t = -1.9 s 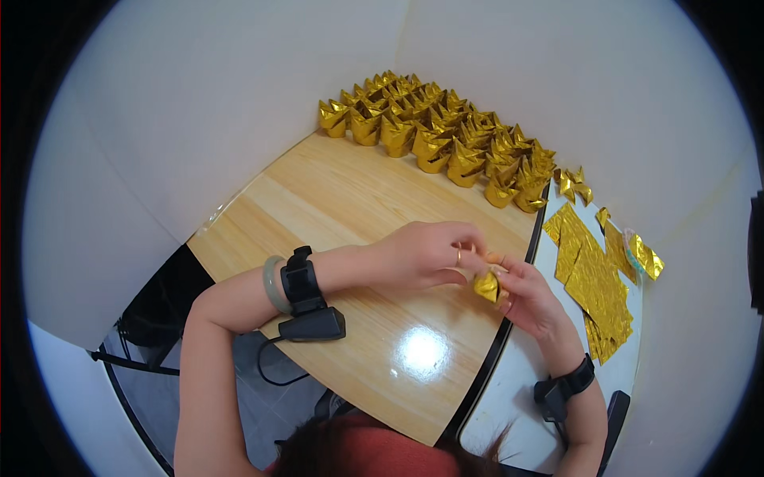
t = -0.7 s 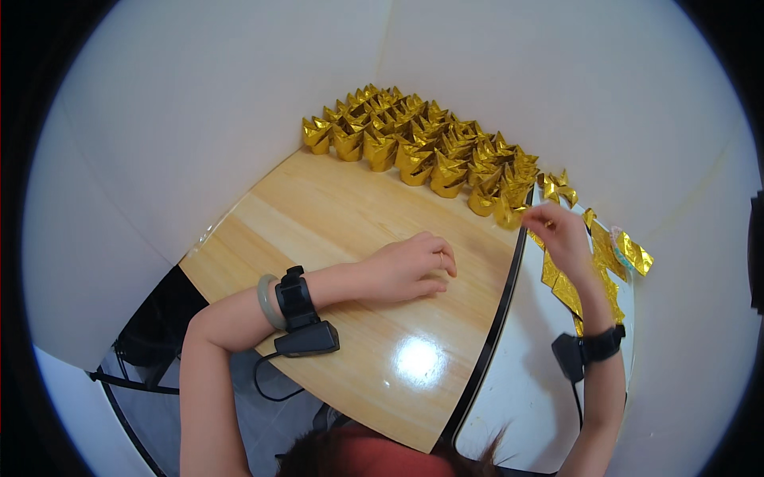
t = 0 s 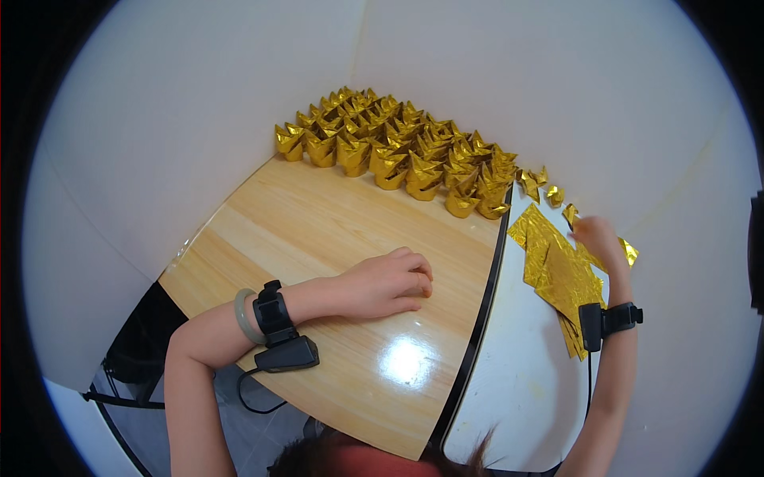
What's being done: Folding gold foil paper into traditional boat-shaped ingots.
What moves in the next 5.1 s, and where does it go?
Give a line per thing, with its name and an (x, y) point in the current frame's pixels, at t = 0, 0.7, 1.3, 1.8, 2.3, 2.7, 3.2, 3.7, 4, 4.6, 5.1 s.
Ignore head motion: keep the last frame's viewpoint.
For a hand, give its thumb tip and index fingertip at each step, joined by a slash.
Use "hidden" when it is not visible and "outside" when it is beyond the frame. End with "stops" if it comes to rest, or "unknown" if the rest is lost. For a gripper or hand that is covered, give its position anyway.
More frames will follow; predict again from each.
gold foil sheet folded into an ingot: (568, 279) (576, 292) (464, 295) (441, 282) (440, 263) (432, 261) (434, 264) (437, 264) (431, 271) (428, 276) (445, 271)
right hand: (571, 232)/(577, 221) (582, 303)/(583, 298) (485, 260)/(493, 262) (451, 336)/(449, 285) (472, 275)/(476, 241) (461, 284)/(462, 239) (447, 325)/(463, 261) (482, 297)/(463, 273) (456, 299)/(449, 271) (435, 361)/(437, 284) (439, 372)/(438, 296)

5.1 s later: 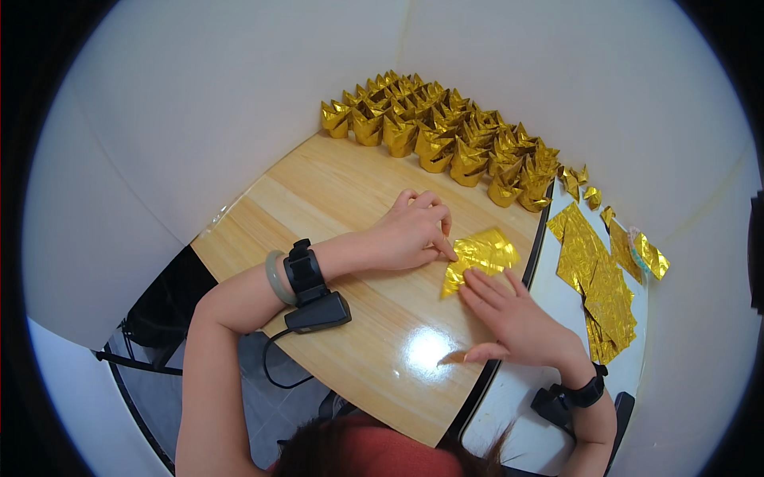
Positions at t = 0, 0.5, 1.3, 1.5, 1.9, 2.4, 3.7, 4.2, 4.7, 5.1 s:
gold foil sheet folded into an ingot: (477, 258) (480, 255) (478, 277) (476, 277) (472, 273) (465, 272) (470, 259) (466, 267) (471, 264) (469, 280)
left hand: (436, 263)/(448, 262) (440, 273)/(455, 252) (437, 272)/(454, 267) (436, 265)/(450, 262) (438, 275)/(452, 271) (442, 273)/(456, 251) (449, 262)/(462, 241) (442, 271)/(465, 254) (439, 270)/(462, 238) (446, 284)/(472, 244)
right hand: (463, 359)/(469, 281) (485, 321)/(489, 267) (502, 276)/(499, 254) (522, 289)/(504, 274) (512, 291)/(505, 273) (493, 273)/(502, 254) (495, 277)/(497, 258) (497, 284)/(490, 260) (488, 329)/(518, 259) (486, 304)/(491, 262)

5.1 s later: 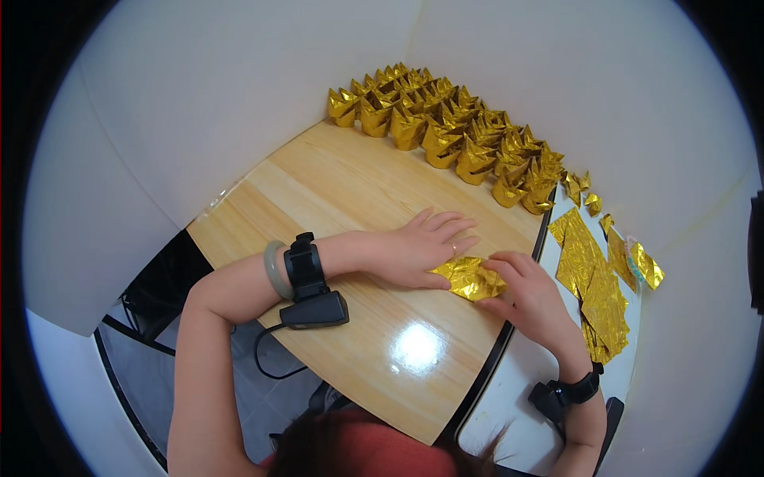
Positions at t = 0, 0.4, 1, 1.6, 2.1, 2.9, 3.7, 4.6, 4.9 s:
gold foil sheet folded into an ingot: (469, 278) (487, 259) (484, 264) (470, 276) (464, 279) (469, 271) (457, 267) (466, 282) (463, 280)
left hand: (446, 281)/(474, 242) (448, 284)/(469, 264) (452, 267)/(461, 260) (447, 290)/(469, 267) (441, 299)/(458, 271) (452, 270)/(451, 261) (452, 274)/(454, 269) (445, 267)/(460, 268) (449, 283)/(459, 267)
right hand: (486, 303)/(493, 261) (498, 283)/(511, 244) (510, 265)/(503, 251) (495, 281)/(486, 262) (474, 340)/(489, 264) (486, 286)/(484, 270) (460, 317)/(472, 258) (491, 325)/(485, 285) (481, 305)/(476, 287)

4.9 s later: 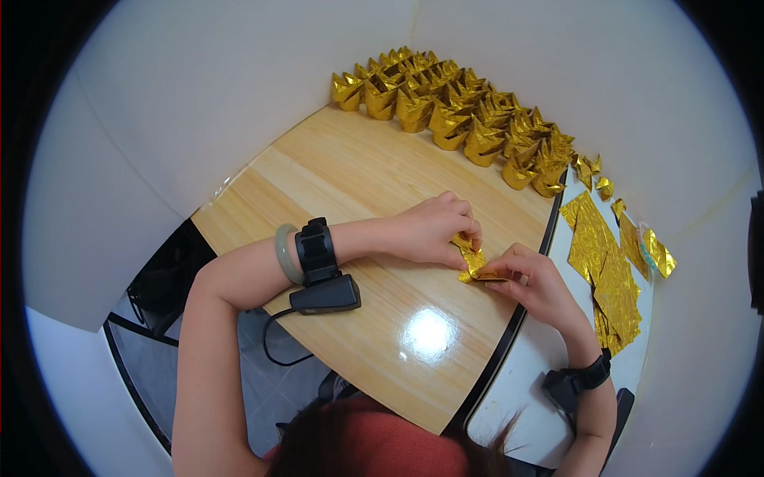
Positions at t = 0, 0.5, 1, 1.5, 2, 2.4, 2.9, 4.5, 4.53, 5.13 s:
left hand: (459, 267)/(470, 250) (478, 257)/(475, 248) (467, 248)/(462, 242) (461, 248)/(461, 242) (458, 267)/(467, 245) (461, 246)/(470, 241) (471, 252)/(475, 241) (448, 260)/(467, 256) (447, 260)/(467, 255) (457, 246)/(474, 243)
right hand: (492, 290)/(487, 271) (482, 273)/(490, 251) (478, 275)/(487, 260) (478, 272)/(490, 258) (486, 271)/(489, 254) (491, 273)/(492, 261) (483, 269)/(501, 246) (517, 265)/(517, 244) (516, 264)/(516, 239) (500, 264)/(497, 259)

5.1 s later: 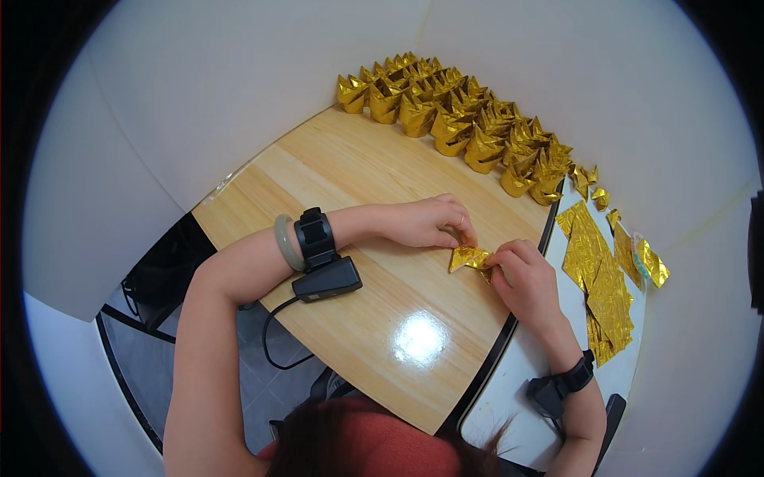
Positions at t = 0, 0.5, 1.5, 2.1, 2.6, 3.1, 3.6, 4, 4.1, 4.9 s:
gold foil sheet folded into an ingot: (470, 259) (466, 255) (489, 241) (490, 242) (493, 244) (497, 240) (498, 247) (500, 248) (502, 252) (489, 277)
left hand: (454, 250)/(471, 248) (451, 253)/(469, 241) (480, 244)/(481, 242) (482, 240)/(487, 225) (482, 243)/(489, 234) (484, 235)/(489, 228) (488, 237)/(497, 239) (491, 228)/(498, 238) (492, 231)/(498, 242) (464, 272)/(471, 265)
right hand: (496, 269)/(494, 264) (481, 275)/(484, 258) (494, 250)/(489, 256) (493, 253)/(488, 259) (492, 252)/(489, 255) (526, 231)/(507, 225) (515, 240)/(493, 240) (522, 240)/(500, 236) (524, 244)/(502, 235) (498, 256)/(492, 253)

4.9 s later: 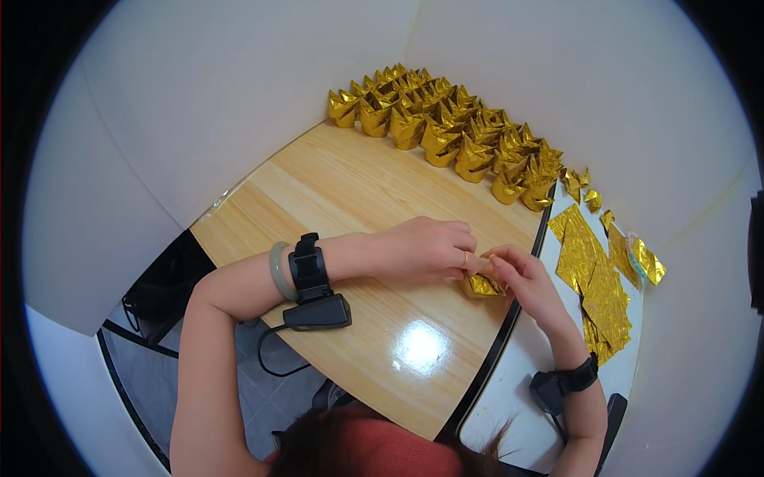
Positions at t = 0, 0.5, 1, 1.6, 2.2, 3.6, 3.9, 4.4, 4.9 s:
gold foil sheet folded into an ingot: (482, 285) (477, 287) (477, 285) (501, 256) (518, 177) (509, 171) (515, 170) (509, 166) (506, 169)
gold foil ingot: hidden hidden hidden hidden hidden (470, 173) (470, 173) (480, 193) (475, 203)
left hand: (457, 281)/(464, 274) (457, 284)/(466, 279) (457, 286)/(462, 277) (465, 265)/(477, 250) (453, 278)/(458, 270) (453, 282)/(461, 270) (453, 274)/(465, 260) (471, 236)/(490, 210) (462, 218)/(479, 199)
right hand: (491, 264)/(485, 261) (493, 305)/(492, 289) (498, 298)/(499, 284) (524, 271)/(525, 265) (539, 186)/(537, 181) (526, 185)/(524, 183) (534, 183)/(533, 179) (527, 175)/(525, 168) (523, 176)/(523, 173)

